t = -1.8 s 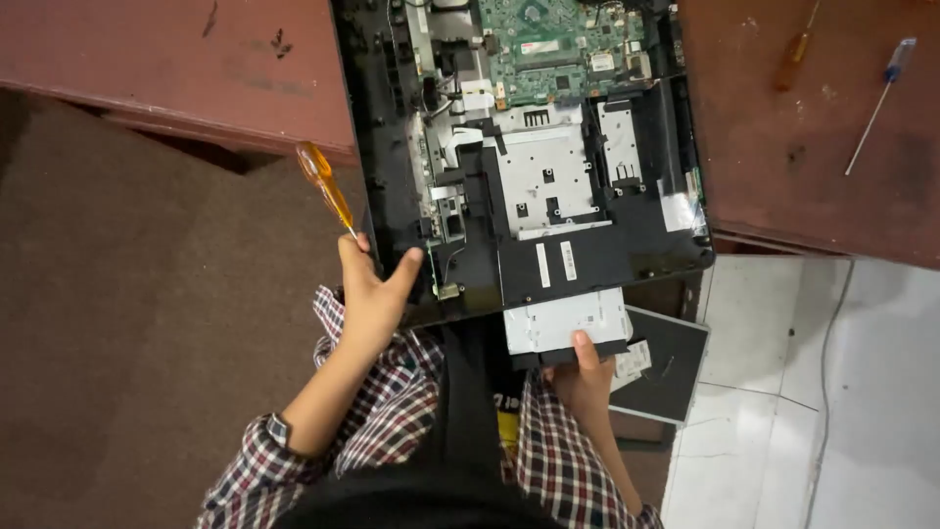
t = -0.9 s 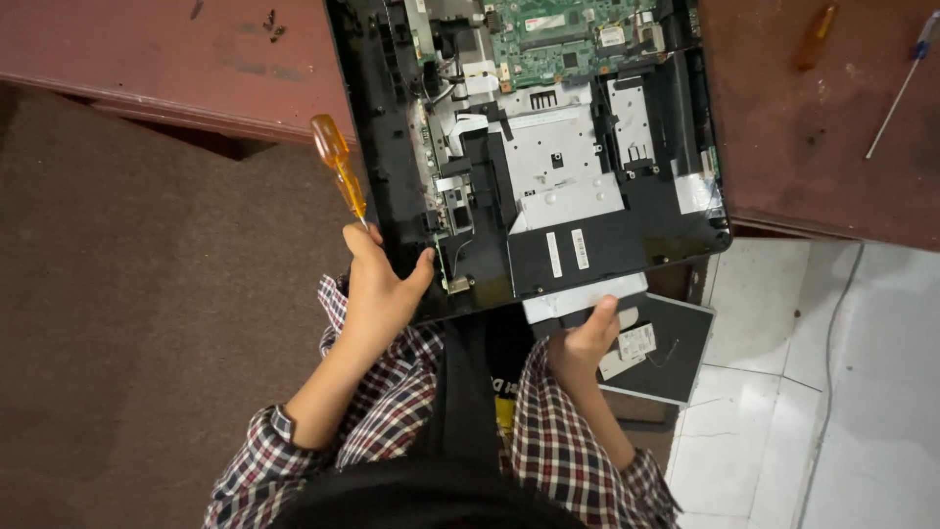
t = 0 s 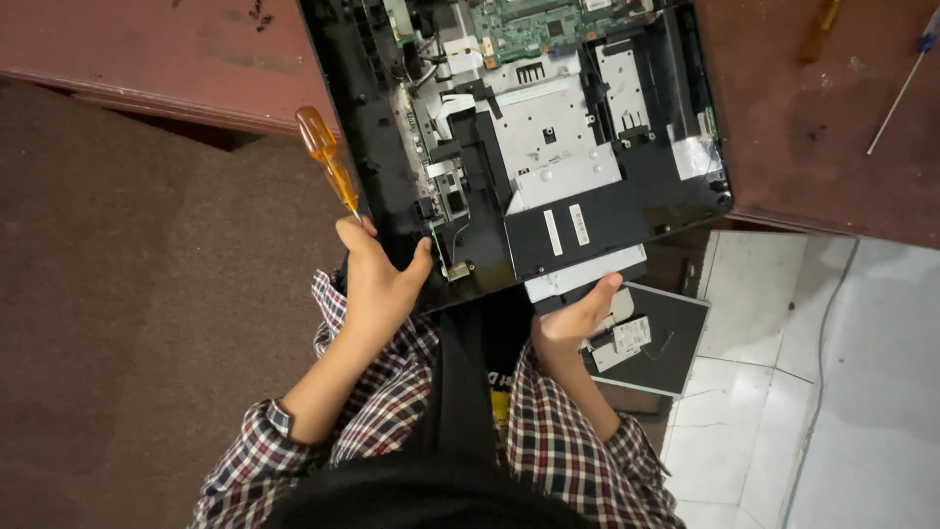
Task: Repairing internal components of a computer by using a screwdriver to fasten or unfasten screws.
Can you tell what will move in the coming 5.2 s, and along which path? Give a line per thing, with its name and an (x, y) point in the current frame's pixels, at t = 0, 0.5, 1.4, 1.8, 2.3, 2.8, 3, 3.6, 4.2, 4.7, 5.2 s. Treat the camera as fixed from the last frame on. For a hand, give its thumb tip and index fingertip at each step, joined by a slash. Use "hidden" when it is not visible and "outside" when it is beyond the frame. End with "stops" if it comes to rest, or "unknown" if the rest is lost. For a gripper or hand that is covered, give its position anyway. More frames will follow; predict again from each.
open black computer chassis: (496, 41) (496, 44) (497, 50) (509, 51) (513, 53) (513, 56) (508, 56) (509, 66) (508, 78) (507, 57) (520, 55)
silver optical drive: (573, 226) (584, 266) (585, 260) (589, 231) (590, 230) (587, 215) (579, 201) (564, 147) stops
long orange-handled screwdriver: (344, 187) (346, 209) (357, 206) (369, 204) (370, 212) (375, 214) (370, 213) (373, 207) (272, 206) (555, 41) (566, 22)
left hand: (419, 241)/(377, 234) (421, 252)/(380, 253) (424, 254)/(387, 239) (431, 262)/(399, 249) (436, 264)/(403, 253) (430, 272)/(403, 257) (428, 269)/(402, 250) (438, 260)/(407, 243) (333, 234)/(317, 251) (533, 132)/(522, 72) (565, 107)/(540, 71)
right hand: (610, 273)/(608, 250) (602, 323)/(610, 307) (594, 289)/(614, 280) (594, 289)/(613, 269) (590, 289)/(617, 274) (594, 296)/(612, 280) (603, 300)/(598, 274) (593, 288)/(589, 267) (589, 281)/(594, 269) (578, 252)/(581, 249) (585, 251)/(594, 237)

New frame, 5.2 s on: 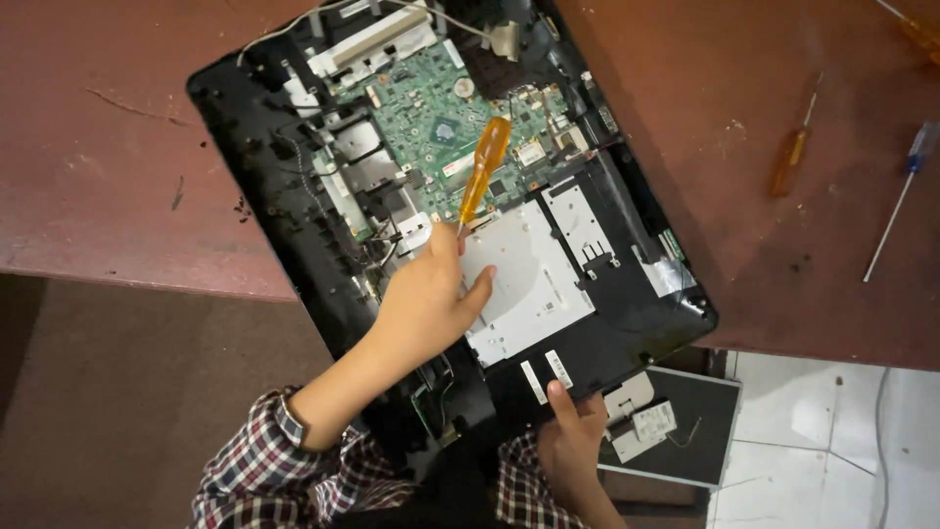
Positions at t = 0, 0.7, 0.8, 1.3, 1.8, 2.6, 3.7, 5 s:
open black computer chassis: (452, 209) (449, 206) (455, 202) (490, 203) (491, 208) (507, 210) stops
long orange-handled screwdriver: (473, 198) (328, 158) (244, 161) (186, 242) (253, 273) (566, 391) outside (763, 441)
left hand: (490, 274)/(460, 245) (375, 239)/(353, 215) (315, 226)/(292, 209) (272, 280)/(229, 291) (296, 310)/(276, 321) (516, 426)/(511, 411) (529, 397)/(548, 371) (507, 370)/(500, 360)
right hand: (554, 383)/(567, 356) (553, 383)/(562, 352) (562, 382)/(566, 353) (708, 336)/(716, 273) (870, 207)/(845, 184) (674, 418)/(634, 388) outside (863, 486)/(821, 442)

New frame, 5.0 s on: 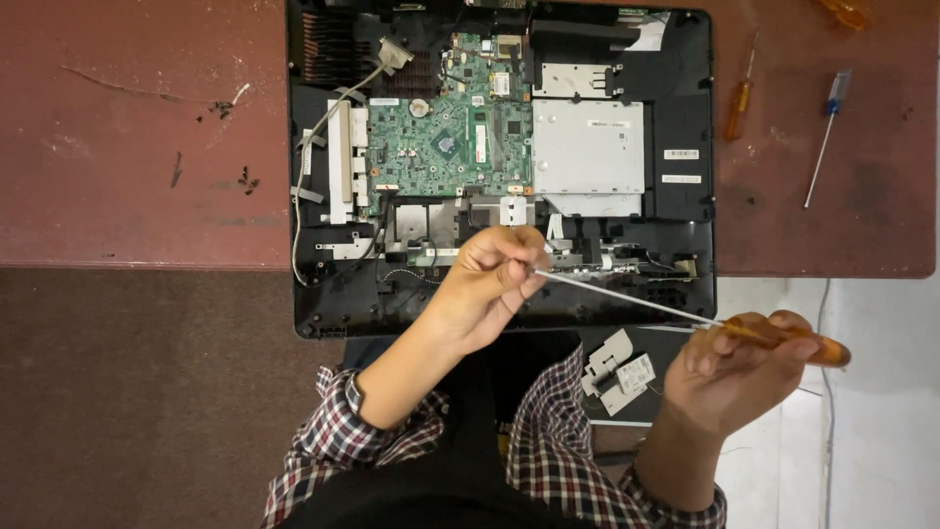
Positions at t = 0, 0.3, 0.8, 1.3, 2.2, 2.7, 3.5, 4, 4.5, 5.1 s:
long orange-handled screwdriver: (731, 328) (730, 329) (729, 326) (732, 329) (751, 294) (739, 70) (652, 88) (647, 78) stops
small black screw: (532, 270) (529, 272) (533, 273) (536, 276) (536, 164) (536, 120) (523, 118) stops
left hand: (525, 268)/(521, 256) (528, 279)/(527, 265) (530, 278)/(527, 266) (529, 276)/(527, 273) (563, 289)/(553, 254) (569, 268)/(568, 198) (562, 255)/(563, 184) (564, 245)/(563, 186) (561, 230)/(562, 185) (549, 210)/(560, 180)
right hand: (809, 348)/(776, 319) (800, 348)/(769, 321) (798, 344)/(765, 319) (781, 340)/(762, 312) (720, 284)/(697, 277) (666, 85)/(638, 97) (594, 93)/(576, 111) stops

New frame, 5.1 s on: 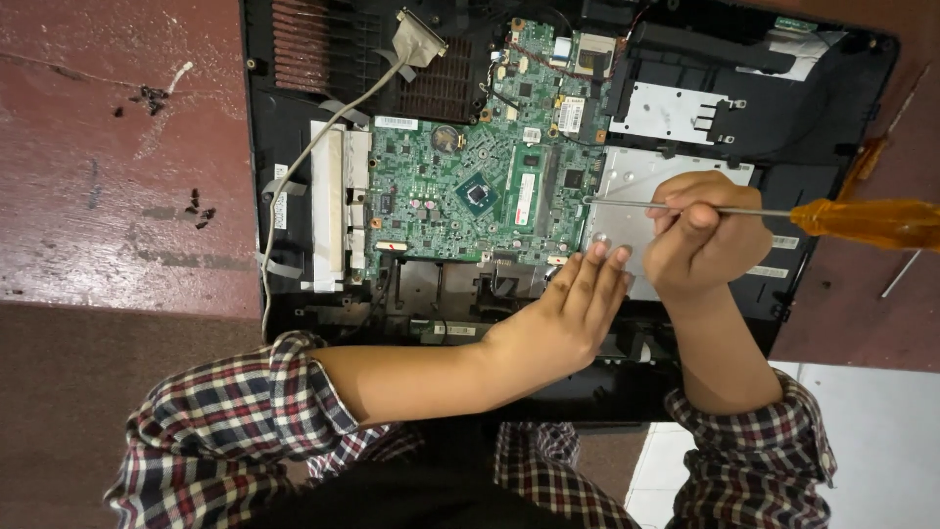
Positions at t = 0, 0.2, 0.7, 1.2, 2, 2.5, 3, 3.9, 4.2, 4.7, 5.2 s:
long orange-handled screwdriver: (808, 216) (812, 213) (794, 203) (759, 244) (879, 239) (786, 215) (937, 248) outside (937, 308) outside (815, 242)
small black screw: (590, 200) (595, 197) (592, 199) (593, 199) (599, 196) (586, 209) (603, 215) (603, 226) (605, 226) (608, 215) (593, 209)
left hand: (597, 308)/(622, 277) (595, 306)/(626, 275) (595, 307)/(627, 276) (589, 303)/(621, 277) (619, 309)/(603, 302) (573, 299)/(561, 308) (595, 230)/(589, 196) (595, 219)/(588, 216) (607, 221)/(595, 211) (624, 246)/(608, 204) (595, 283)/(609, 265)
right hand: (713, 211)/(673, 199) (712, 208)/(687, 194) (688, 203)/(661, 194) (650, 218)/(640, 207) (752, 219)/(699, 200) (682, 204)/(648, 206) (809, 238)/(762, 222) (792, 247)/(756, 226) (748, 254)/(720, 238) (775, 243)/(720, 234) (677, 214)/(656, 211)

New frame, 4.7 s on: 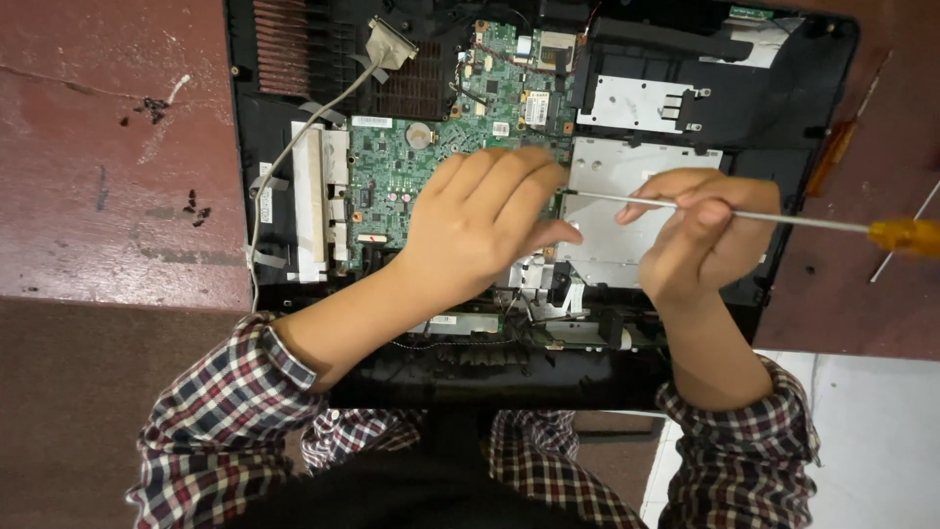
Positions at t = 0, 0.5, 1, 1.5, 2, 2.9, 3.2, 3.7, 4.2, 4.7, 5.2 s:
long orange-handled screwdriver: (881, 232) (768, 207) (746, 214) (717, 237) (747, 191) (684, 234) (618, 229) (673, 227) (664, 222) (754, 350) (741, 263)
left hand: (581, 219)/(562, 177) (567, 264)/(580, 246) (570, 265)/(577, 247) (565, 248)/(565, 246) (688, 260)/(717, 237) (669, 376)/(707, 318) (699, 339)/(724, 310) (708, 354)/(730, 294) (709, 418)/(765, 307) (758, 353)/(826, 310) (480, 225)/(501, 182)
right hand: (721, 206)/(675, 205) (635, 188)/(620, 190) (621, 187)/(610, 193) (581, 189)/(608, 219) (601, 213)/(624, 224) (615, 225)/(592, 230) (600, 217)/(595, 213) (614, 193)/(624, 224) (599, 207)/(588, 215) (754, 336)/(857, 276) (795, 223)/(939, 249)

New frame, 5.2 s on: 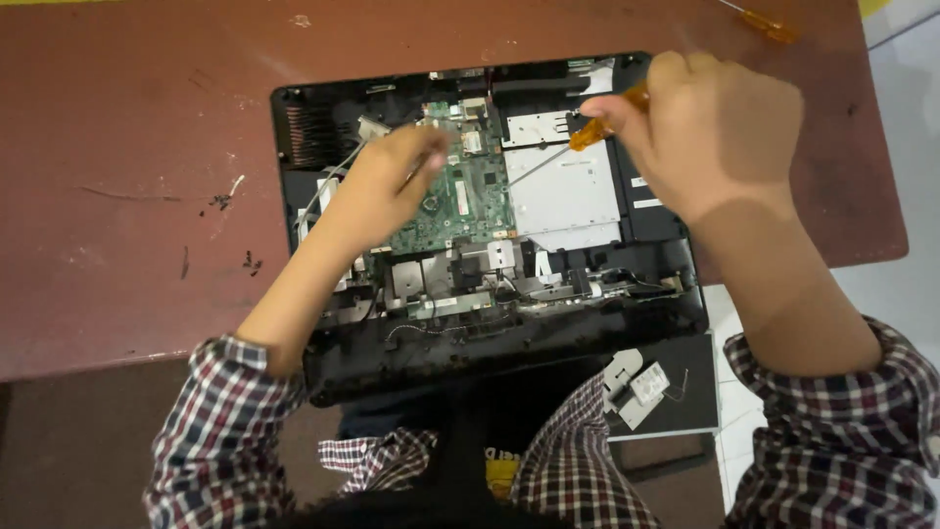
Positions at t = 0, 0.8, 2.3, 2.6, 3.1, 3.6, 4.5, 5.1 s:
long orange-handled screwdriver: (590, 134) (573, 144) (614, 318) (669, 379) (913, 370) (709, 356) (689, 346) (698, 287)
silver metal bracket with label: (634, 388) (634, 388) (634, 388) (634, 388) (634, 388) (634, 388) (688, 324) (687, 243)
left hand: (442, 158)/(450, 143) (332, 238)/(306, 211) (349, 240)/(321, 213) (344, 242)/(317, 214) (361, 239)/(339, 208) (312, 281)/(305, 291) (344, 309)/(332, 314) (337, 320)/(324, 316)
right hand: (596, 95)/(671, 86) (586, 120)/(647, 123) (638, 400)/(681, 392) (650, 432)/(688, 394) (880, 354)/(864, 360) (702, 356)/(703, 365) (676, 342)/(681, 359) (679, 279)/(693, 290)

